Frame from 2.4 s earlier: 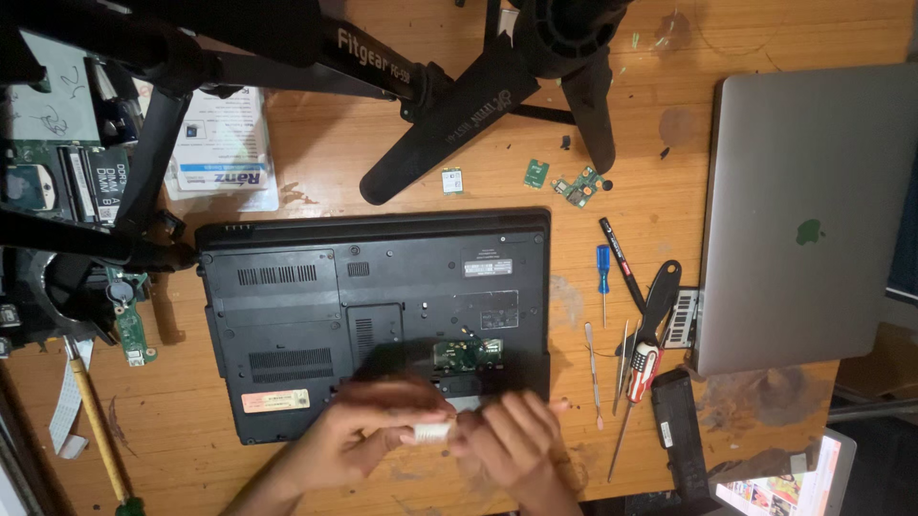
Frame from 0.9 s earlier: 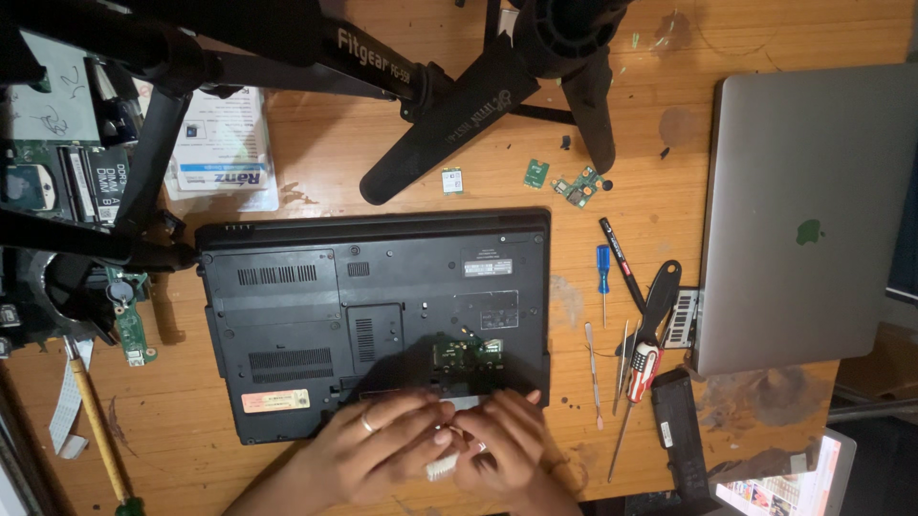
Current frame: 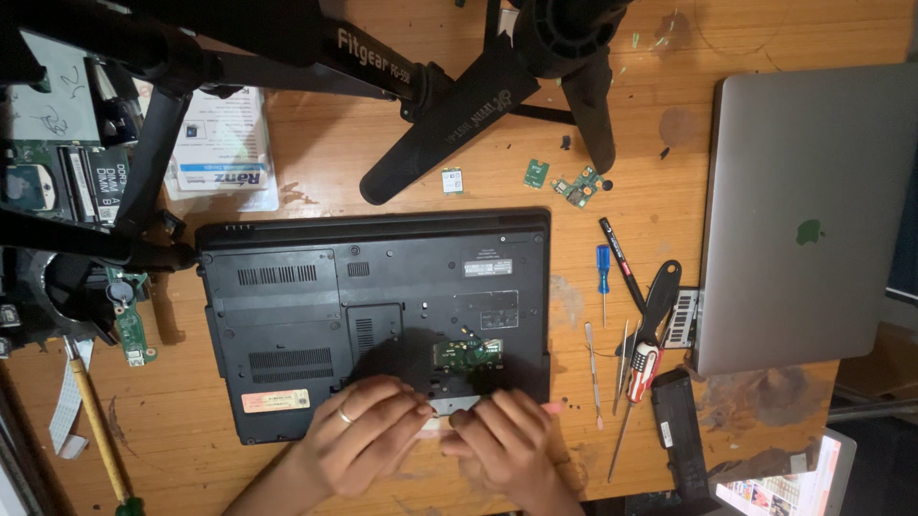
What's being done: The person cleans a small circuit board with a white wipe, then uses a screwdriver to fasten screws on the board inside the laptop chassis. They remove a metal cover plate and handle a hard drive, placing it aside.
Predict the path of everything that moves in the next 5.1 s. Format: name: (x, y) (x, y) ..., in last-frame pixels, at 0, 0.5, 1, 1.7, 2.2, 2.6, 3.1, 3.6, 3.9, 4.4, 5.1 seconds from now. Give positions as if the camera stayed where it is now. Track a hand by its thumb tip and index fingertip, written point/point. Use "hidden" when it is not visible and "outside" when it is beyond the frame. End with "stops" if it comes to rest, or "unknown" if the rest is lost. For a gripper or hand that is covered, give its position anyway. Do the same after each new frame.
pink toothbrush with white bristles: (453, 427) (460, 463) (451, 462) (475, 432) (483, 435) (488, 422) (478, 394) (465, 427) (459, 420) (472, 426) (694, 358)
small wireless circuit card with white label: (433, 417) (421, 465) (416, 448) (421, 433) (418, 413) (413, 410) (400, 413) (412, 407) hidden hidden hidden
left hand: (433, 420)/(420, 402) (425, 484)/(429, 449) (420, 469)/(423, 430) (423, 445)/(416, 417) (423, 429)/(416, 392) (399, 411)/(425, 408) (386, 404)/(414, 417) (400, 417)/(434, 382) (401, 423)/(443, 395) (402, 424)/(418, 406) (410, 406)/(418, 400)
right hand: (436, 445)/(460, 418) (462, 489)/(472, 444) (455, 486)/(468, 444) (469, 452)/(487, 416) (477, 453)/(489, 416) (489, 431)/(489, 412) (486, 406)/(486, 391) (471, 424)/(475, 410) (467, 412)/(473, 409) (471, 438)/(478, 414) (680, 362)/(694, 353)

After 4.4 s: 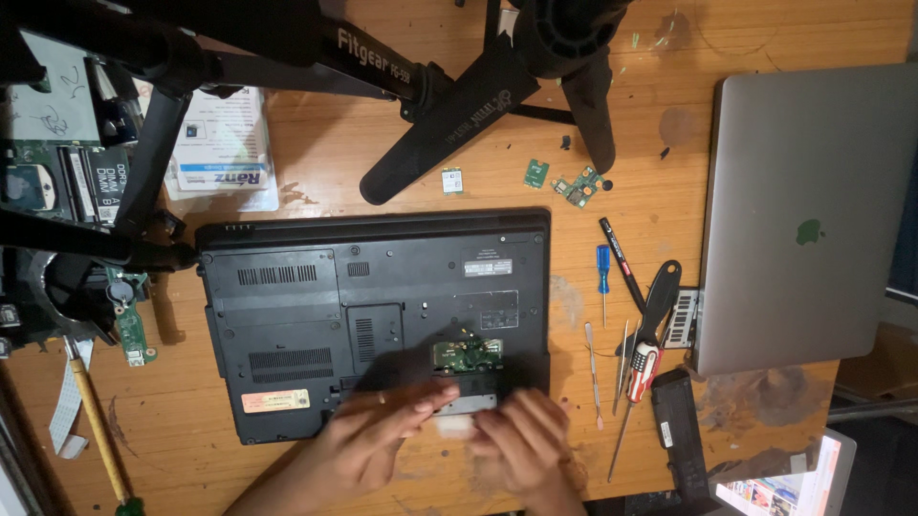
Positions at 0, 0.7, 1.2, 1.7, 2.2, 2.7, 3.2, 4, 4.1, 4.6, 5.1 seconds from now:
pink toothbrush with white bristles: (472, 426) (693, 358) (666, 353) stops
small wireless circuit card with white label: hidden hidden (436, 399) (454, 360) (445, 356) stops
left hand: (402, 424)/(418, 406) (410, 406)/(418, 400) (429, 406)/(431, 399) (400, 359)/(408, 342) (401, 350)/(411, 328) (403, 352)/(411, 329) (442, 384)/(442, 351) (439, 378)/(440, 349) (426, 364)/(435, 343) (402, 376)/(430, 347) (410, 377)/(431, 346)
right hand: (471, 437)/(478, 414) (680, 362)/(694, 353) (473, 411)/(491, 386) (470, 367)/(463, 350) (460, 355)/(455, 337) (461, 357)/(454, 341) (469, 366)/(454, 346) (473, 391)/(461, 355) (471, 390)/(459, 356) (458, 398)/(456, 361) (472, 387)/(465, 356)

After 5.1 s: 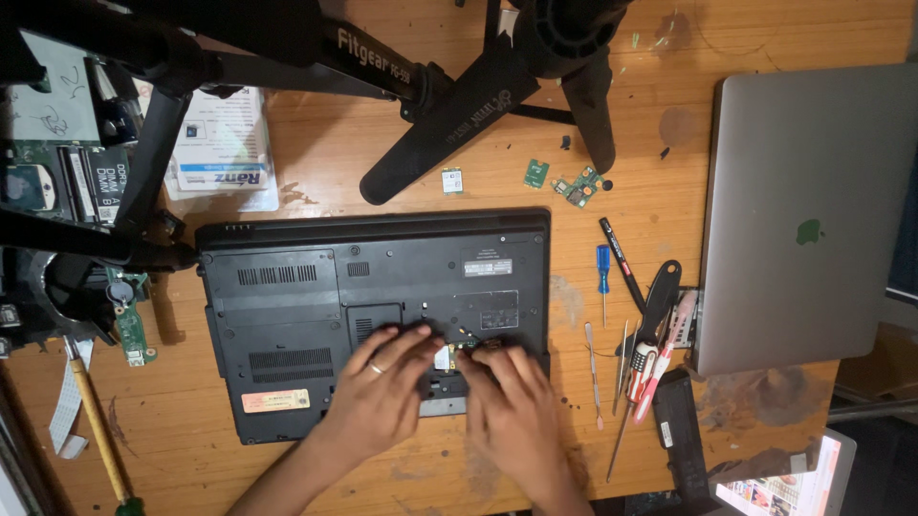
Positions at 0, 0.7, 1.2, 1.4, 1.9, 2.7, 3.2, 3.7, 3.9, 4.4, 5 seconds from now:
small wireless circuit card with white label: (445, 357) (463, 355) (460, 320) (453, 317) (443, 354) (400, 348) (390, 312) (392, 315) (399, 321) stops
left hand: (410, 378)/(432, 347) (406, 366)/(414, 335) stops
right hand: (472, 388)/(465, 357) (475, 355)/(482, 361) (485, 329)/(472, 279) (479, 338)/(467, 294) (479, 365)/(424, 321) (412, 370)/(401, 328) (397, 328)/(392, 284) (398, 326)/(392, 281) (410, 333)/(396, 283) (418, 335)/(400, 288) (416, 337)/(397, 287)

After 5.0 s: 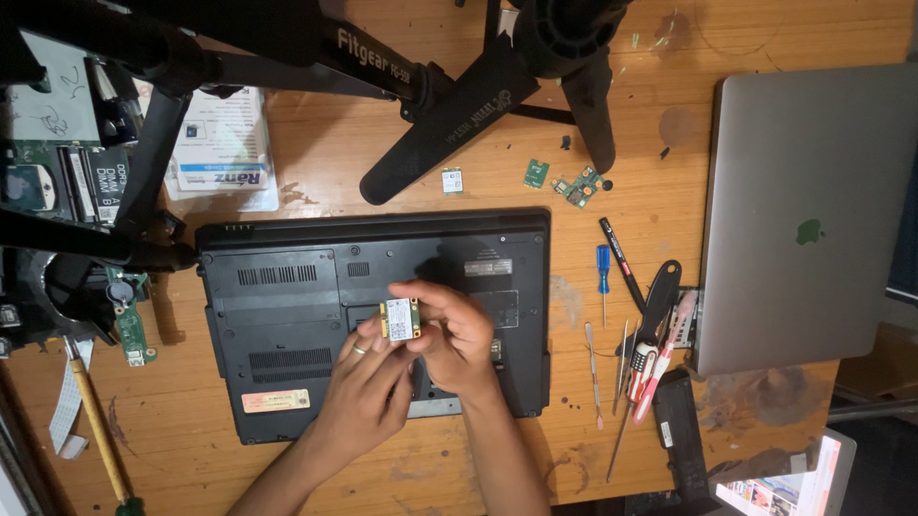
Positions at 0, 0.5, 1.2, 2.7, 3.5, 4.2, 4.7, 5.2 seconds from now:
small wireless circuit card with white label: (400, 318) (400, 318) (400, 301) (388, 293) (442, 357) (448, 367) (443, 355) (444, 357)
right hand: (414, 336)/(396, 286) (414, 336)/(396, 286) (404, 313)/(407, 278) (401, 297)/(415, 276) (448, 386)/(453, 367) (453, 391)/(455, 367) (458, 375)/(447, 359) (454, 377)/(447, 363)

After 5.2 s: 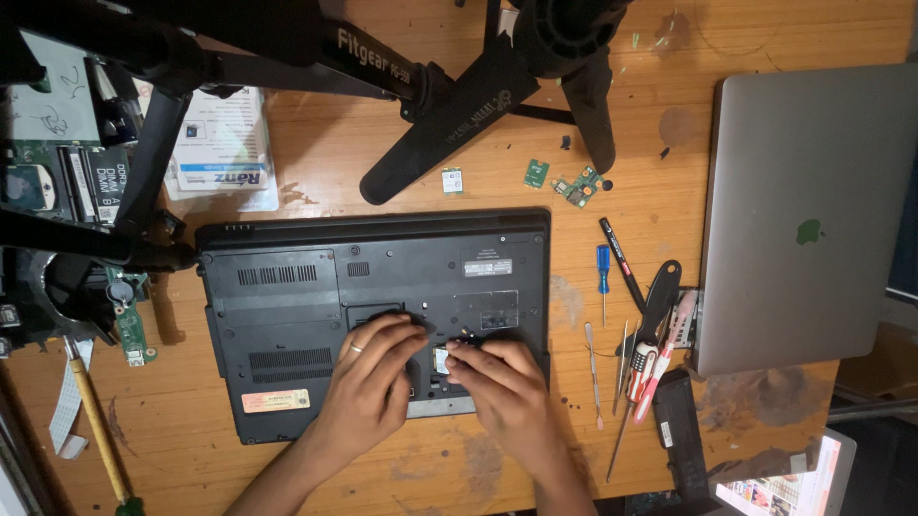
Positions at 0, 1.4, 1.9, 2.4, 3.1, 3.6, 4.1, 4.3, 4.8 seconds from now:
left hand: (400, 367)/(419, 339) (400, 369)/(422, 338) (406, 364)/(420, 330) (418, 366)/(431, 338) (427, 384)/(442, 359) (439, 392)/(445, 370) (437, 389)/(443, 371) stops
right hand: (455, 378)/(448, 364) (454, 378)/(448, 361) (464, 381)/(454, 355) (475, 392)/(467, 356) (474, 391)/(463, 362) (511, 390)/(514, 366) (691, 418)/(693, 426) (647, 434)/(648, 433) (446, 442)/(473, 365)

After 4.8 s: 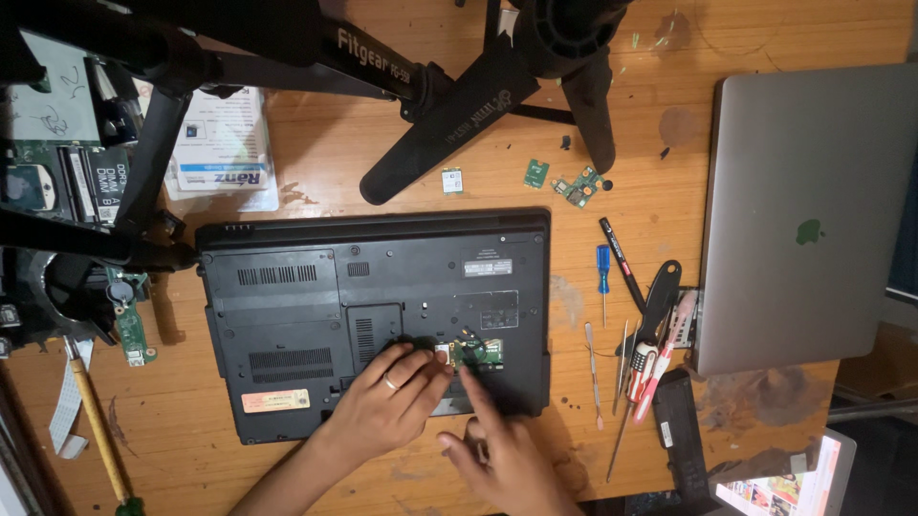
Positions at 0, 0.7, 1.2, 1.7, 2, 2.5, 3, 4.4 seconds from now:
left hand: (431, 387)/(442, 367) (427, 382)/(443, 348) (424, 380)/(446, 344) (425, 376)/(443, 344) (424, 374)/(441, 345) (431, 379)/(435, 348) (438, 380)/(438, 360) (522, 467)/(509, 468)
right hand: (447, 441)/(474, 364) (432, 450)/(472, 362) (417, 432)/(464, 361) (401, 460)/(466, 361) (399, 468)/(466, 359) (539, 462)/(565, 450) (625, 445)/(629, 448) (652, 513)/(638, 506)

